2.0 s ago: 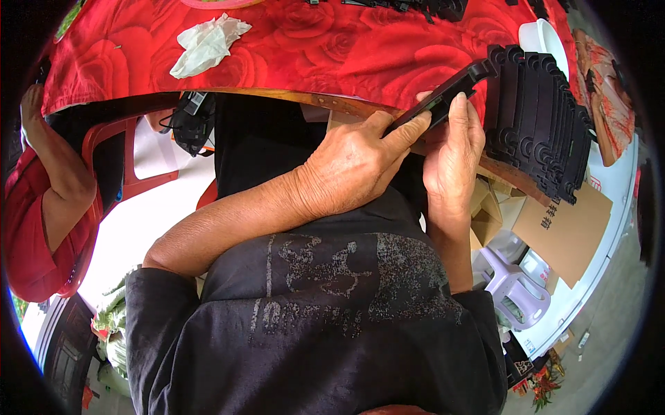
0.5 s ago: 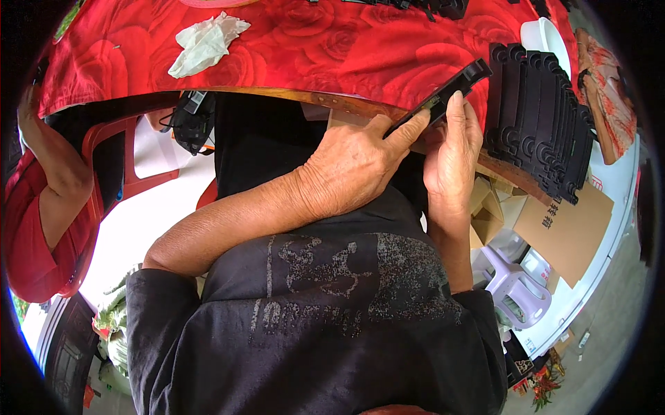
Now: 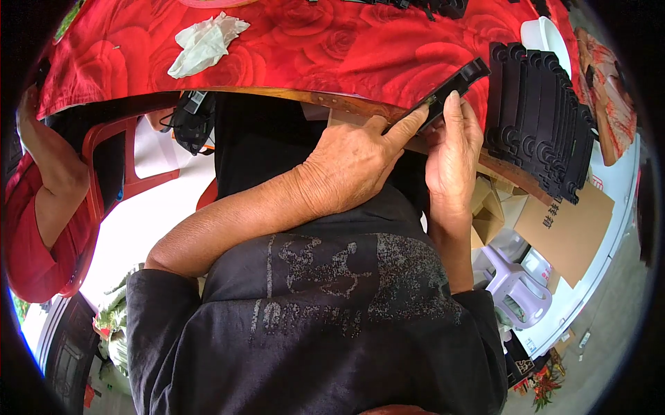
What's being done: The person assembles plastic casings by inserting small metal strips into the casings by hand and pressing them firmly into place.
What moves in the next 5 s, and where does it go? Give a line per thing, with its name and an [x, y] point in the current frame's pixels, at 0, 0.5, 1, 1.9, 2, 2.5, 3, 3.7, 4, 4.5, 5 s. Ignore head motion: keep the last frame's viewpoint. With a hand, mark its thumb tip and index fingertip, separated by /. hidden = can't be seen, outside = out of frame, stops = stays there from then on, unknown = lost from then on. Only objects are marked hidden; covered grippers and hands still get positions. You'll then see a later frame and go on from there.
left hand: [394, 153]/[420, 109] [393, 152]/[420, 104] [394, 150]/[422, 106] [389, 147]/[414, 114] [389, 148]/[414, 115] [393, 145]/[416, 106] [392, 146]/[418, 104] [389, 148]/[417, 103] [391, 148]/[418, 102] [393, 151]/[418, 107] [393, 151]/[403, 122]
right hand: [459, 97]/[442, 95] [453, 98]/[437, 100] [455, 96]/[438, 96] [461, 97]/[435, 94] [464, 97]/[438, 92] [457, 93]/[432, 88] [450, 92]/[427, 90] [447, 95]/[427, 94] [446, 94]/[427, 94] [449, 94]/[432, 98] [452, 93]/[433, 96]

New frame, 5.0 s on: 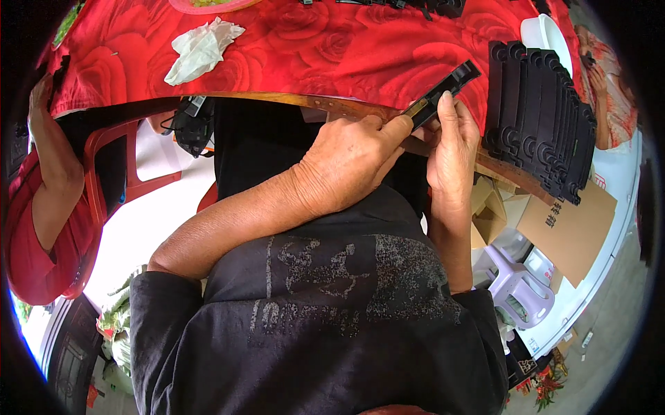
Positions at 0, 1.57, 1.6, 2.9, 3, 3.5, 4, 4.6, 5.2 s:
long black plastic casing: [422, 109] [427, 110] [427, 110] [425, 102] [425, 100] [418, 99] [413, 96] stops
left hand: [391, 154]/[401, 124] [389, 152]/[417, 108] [388, 153]/[417, 108] [408, 153]/[426, 98] [409, 154]/[425, 95] [357, 69]/[359, 51] outside [381, 6]/[374, 0] [375, 29]/[371, 19]
right hand: [451, 94]/[432, 97] [449, 98]/[429, 102] [449, 97]/[429, 104] [445, 97]/[427, 94] [445, 92]/[428, 91] [447, 86]/[426, 86] [438, 86]/[420, 84] stops

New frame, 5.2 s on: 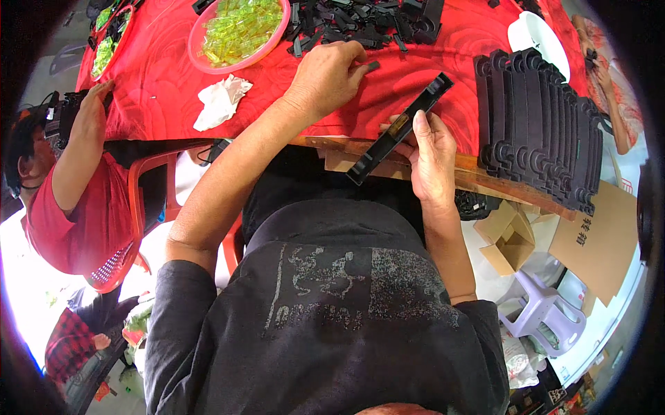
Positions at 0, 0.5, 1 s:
left hand: [364, 68]/[359, 59] [367, 79]/[361, 73] [367, 141]/[366, 131]

